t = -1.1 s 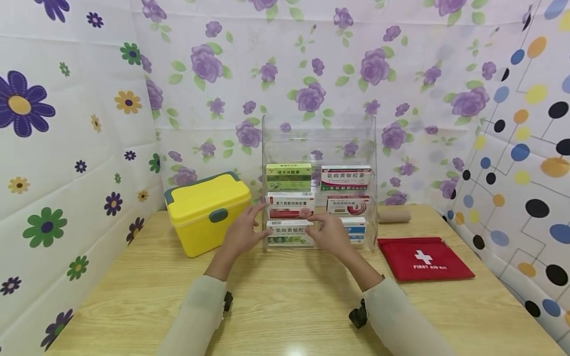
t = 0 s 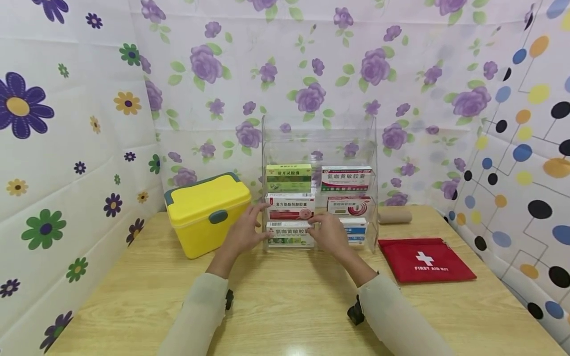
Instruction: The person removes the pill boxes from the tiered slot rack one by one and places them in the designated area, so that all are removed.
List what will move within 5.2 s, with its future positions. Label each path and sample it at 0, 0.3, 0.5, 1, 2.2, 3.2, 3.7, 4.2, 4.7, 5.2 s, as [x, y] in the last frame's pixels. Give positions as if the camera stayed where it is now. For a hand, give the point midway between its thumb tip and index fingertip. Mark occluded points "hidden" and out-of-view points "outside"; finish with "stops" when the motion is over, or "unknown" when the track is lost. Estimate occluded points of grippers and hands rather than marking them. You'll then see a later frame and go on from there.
white and green pill box: [290, 234] [290, 234] [291, 233] [290, 224] [299, 226] [296, 255] [295, 258] [292, 260] [292, 261] [286, 267]
right hand: [303, 226] [303, 226] [302, 225] [303, 214] [318, 214] [310, 240] [310, 242] [307, 250] stops

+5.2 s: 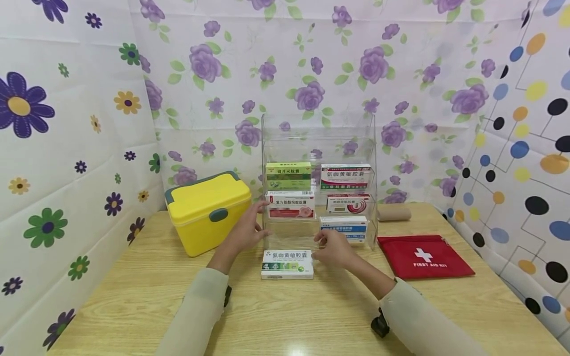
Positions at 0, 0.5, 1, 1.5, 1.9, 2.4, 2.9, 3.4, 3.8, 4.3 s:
right hand: [310, 247] [309, 246] [322, 241] [340, 232] [354, 221] stops

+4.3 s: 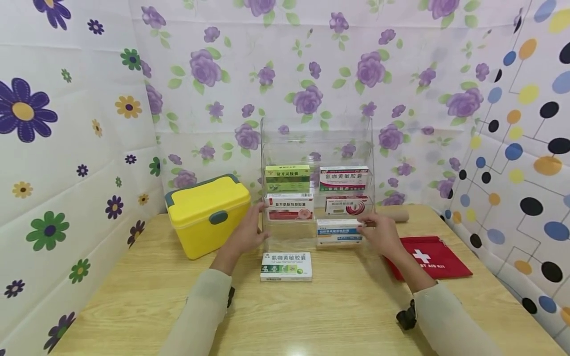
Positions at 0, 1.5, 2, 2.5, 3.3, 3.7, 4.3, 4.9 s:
white and blue pill box: [340, 232] [344, 217] [344, 229] [342, 245] [342, 258] [343, 260] [341, 261] [338, 262]
right hand: [352, 222] [358, 209] [359, 217] [355, 229] [353, 241] [355, 243] [352, 247] [349, 255]

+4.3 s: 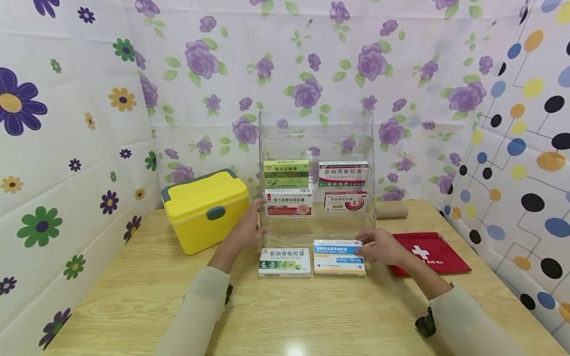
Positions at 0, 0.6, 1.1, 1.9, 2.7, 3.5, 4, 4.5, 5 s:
right hand: [350, 243] [348, 251] [347, 256] [346, 238] [338, 217] [319, 200] [307, 196] [305, 197] [302, 196]

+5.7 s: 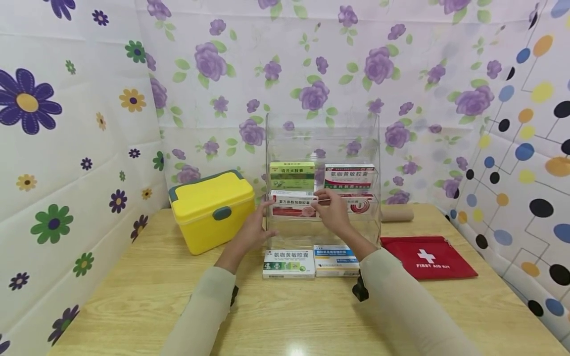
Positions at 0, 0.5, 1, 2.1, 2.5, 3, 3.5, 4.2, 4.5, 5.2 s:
white and red pill box: [294, 204] [300, 196] [305, 189] [302, 217] [302, 231] [298, 250] [296, 266] [295, 283] [294, 286] [293, 289]
right hand: [309, 199] [316, 193] [323, 187] [323, 209] [322, 222] [318, 239] [315, 253] [313, 265] [312, 272] [313, 275]

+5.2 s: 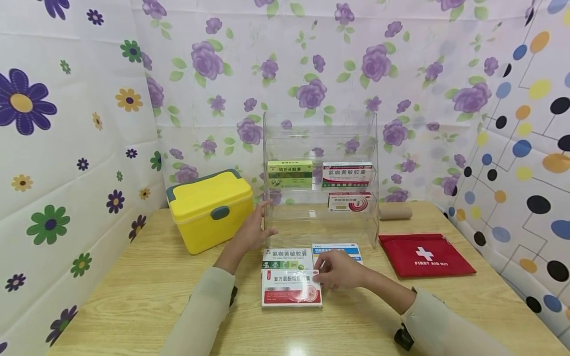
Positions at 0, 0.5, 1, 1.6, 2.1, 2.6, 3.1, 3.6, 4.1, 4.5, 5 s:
right hand: [311, 274] [310, 275] [311, 281] [302, 286] [304, 281] [308, 274] [317, 257] [333, 231] [345, 212] [347, 200] [351, 195]

